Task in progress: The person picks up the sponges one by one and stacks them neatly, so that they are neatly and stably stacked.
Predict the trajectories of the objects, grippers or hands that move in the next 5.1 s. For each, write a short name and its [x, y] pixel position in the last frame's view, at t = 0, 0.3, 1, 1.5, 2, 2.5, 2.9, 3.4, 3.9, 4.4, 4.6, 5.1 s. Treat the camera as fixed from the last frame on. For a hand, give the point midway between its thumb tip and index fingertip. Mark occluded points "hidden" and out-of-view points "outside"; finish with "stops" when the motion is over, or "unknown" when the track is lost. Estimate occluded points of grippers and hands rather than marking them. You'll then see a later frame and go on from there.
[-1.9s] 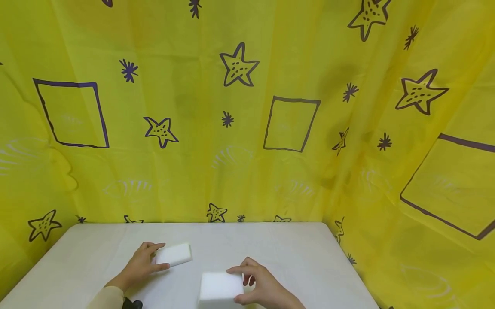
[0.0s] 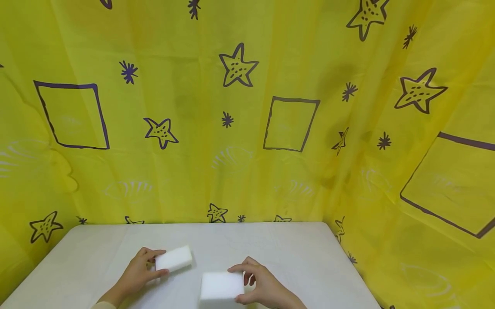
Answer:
white rectangular sponge: [174, 259] [176, 260] [180, 260] [184, 259] [194, 263] [204, 270] [211, 276] [218, 280] [222, 282] stops
left hand: [169, 264] [171, 265] [176, 264] [181, 263] [191, 266] [201, 274] [207, 278] [214, 282] [218, 284] stops

